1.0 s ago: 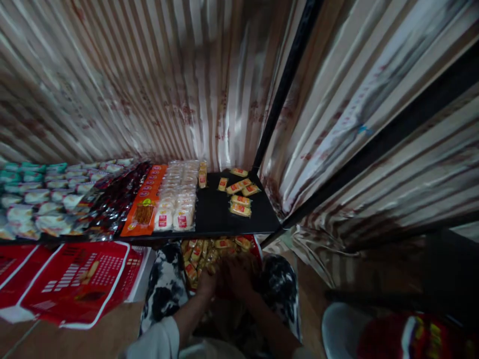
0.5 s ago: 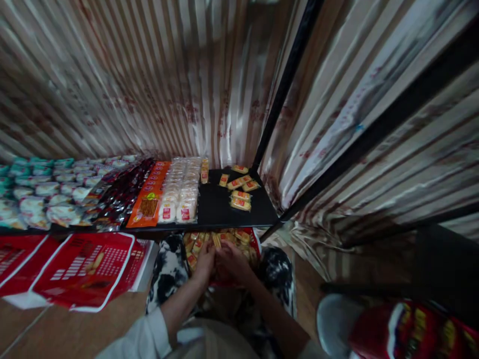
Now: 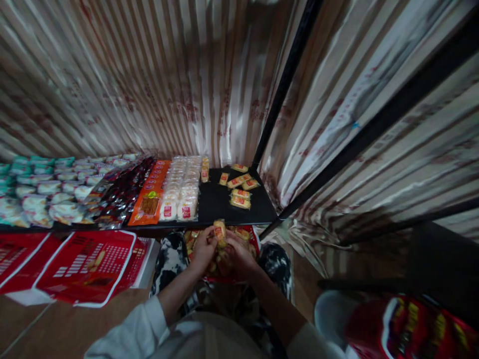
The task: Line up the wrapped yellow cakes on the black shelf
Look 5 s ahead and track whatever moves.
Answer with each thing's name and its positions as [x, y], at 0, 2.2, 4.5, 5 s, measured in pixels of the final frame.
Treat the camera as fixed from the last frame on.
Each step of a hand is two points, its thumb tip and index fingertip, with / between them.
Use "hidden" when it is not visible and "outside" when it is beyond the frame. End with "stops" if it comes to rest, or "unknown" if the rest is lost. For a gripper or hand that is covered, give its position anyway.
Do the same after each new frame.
wrapped yellow cake: [220, 233] [204, 176] stops
wrapped yellow cake: hidden hidden [222, 246] [216, 229]
left hand: [215, 238]/[217, 228] [207, 185]/[207, 181] [218, 240]/[215, 238] [211, 225]/[206, 219]

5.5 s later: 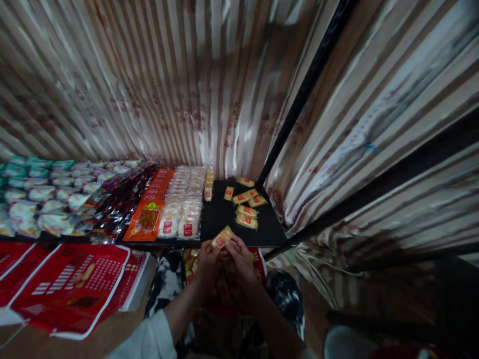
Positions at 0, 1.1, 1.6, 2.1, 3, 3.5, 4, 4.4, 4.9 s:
wrapped yellow cake: [222, 237] [209, 197] [209, 195] [208, 196] stops
wrapped yellow cake: hidden hidden hidden hidden hidden hidden [219, 271] [219, 265] [219, 236]
left hand: [222, 241]/[217, 241] [212, 208]/[209, 202] stops
right hand: [227, 241]/[227, 236] [211, 198]/[211, 193] [211, 199]/[214, 193] [212, 200]/[217, 195] [219, 281]/[215, 271] unknown

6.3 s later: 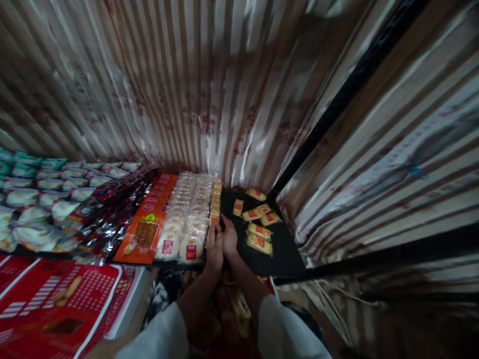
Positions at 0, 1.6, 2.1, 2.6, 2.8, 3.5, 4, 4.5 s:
wrapped yellow cake: hidden hidden [227, 311] [229, 308] [226, 309] [224, 254] [215, 225] [213, 226]
right hand: [217, 223]/[219, 214] [227, 319]/[227, 310] [231, 315]/[229, 314] [235, 311]/[236, 302] [233, 313]/[234, 294] [225, 256]/[225, 249] [218, 230]/[219, 224] [217, 229]/[219, 219]

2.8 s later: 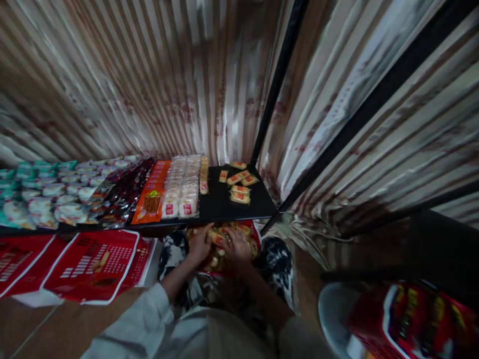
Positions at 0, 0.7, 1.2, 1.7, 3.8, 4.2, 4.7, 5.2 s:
wrapped yellow cake: [217, 238] [211, 204] [205, 189] [203, 190] [203, 192] [203, 192] [203, 192] hidden
wrapped yellow cake: hidden hidden hidden hidden hidden hidden [210, 215] [205, 200]
left hand: [209, 237]/[213, 224] [206, 211]/[205, 200] [208, 204]/[207, 197] [208, 203]/[207, 195] [216, 251]/[219, 250] [211, 244]/[215, 240] [207, 223]/[205, 214] [204, 207]/[202, 200]
right hand: [222, 240]/[223, 230] [213, 206]/[213, 203] [208, 193]/[209, 189] [207, 192]/[209, 186] [224, 247]/[220, 240] [222, 245]/[220, 239] [215, 216]/[213, 210] [208, 199]/[208, 194]

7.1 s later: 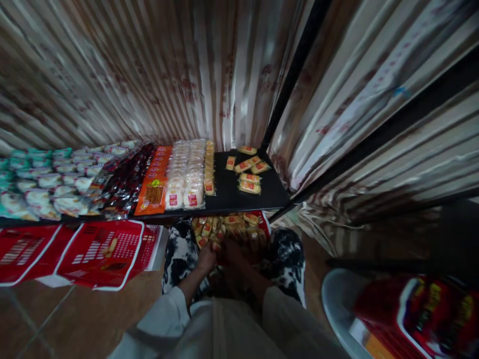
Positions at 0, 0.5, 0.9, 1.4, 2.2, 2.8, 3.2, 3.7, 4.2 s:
wrapped yellow cake: hidden [219, 238] [216, 211] [211, 191] stops
wrapped yellow cake: [231, 163] [231, 163] [231, 163] [231, 163] [231, 163] [231, 163] [231, 163] [242, 163] hidden
wrapped yellow cake: [242, 167] [242, 167] [242, 167] [242, 167] [242, 167] [242, 167] [242, 167] [254, 167] [259, 173]
wrapped yellow cake: [250, 178] [250, 178] [250, 178] [250, 178] [250, 178] [250, 178] [250, 177] [261, 178] [267, 182]
wrapped yellow cake: [249, 186] [249, 186] [249, 186] [249, 186] [249, 186] [251, 186] [251, 185] [261, 184] [259, 190]
left hand: [213, 252]/[216, 242] [213, 242]/[211, 229] [210, 218]/[208, 204] [209, 209]/[209, 196] [208, 210]/[212, 198] [225, 211]/[230, 200] [236, 182]/[236, 173] [250, 170]/[250, 167] [251, 156]/[252, 152]
right hand: [222, 249]/[219, 246] [225, 243]/[221, 239] [219, 216]/[216, 209] [215, 196]/[213, 190] [214, 195]/[214, 188] [244, 189]/[241, 181] [248, 186]/[253, 174] [259, 183]/[265, 175] [264, 183]/[271, 176]

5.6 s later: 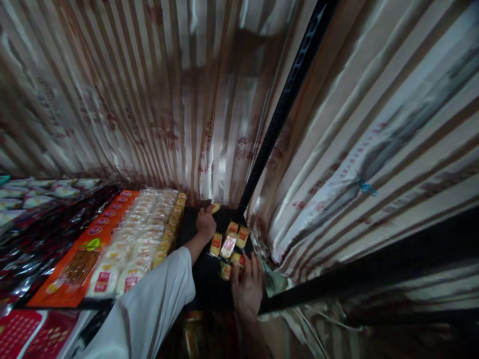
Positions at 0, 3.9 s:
wrapped yellow cake: [213, 208] [187, 203]
left hand: [210, 216]/[213, 208] [207, 228]/[211, 226]
right hand: [236, 264]/[244, 255] [225, 220]/[224, 213]

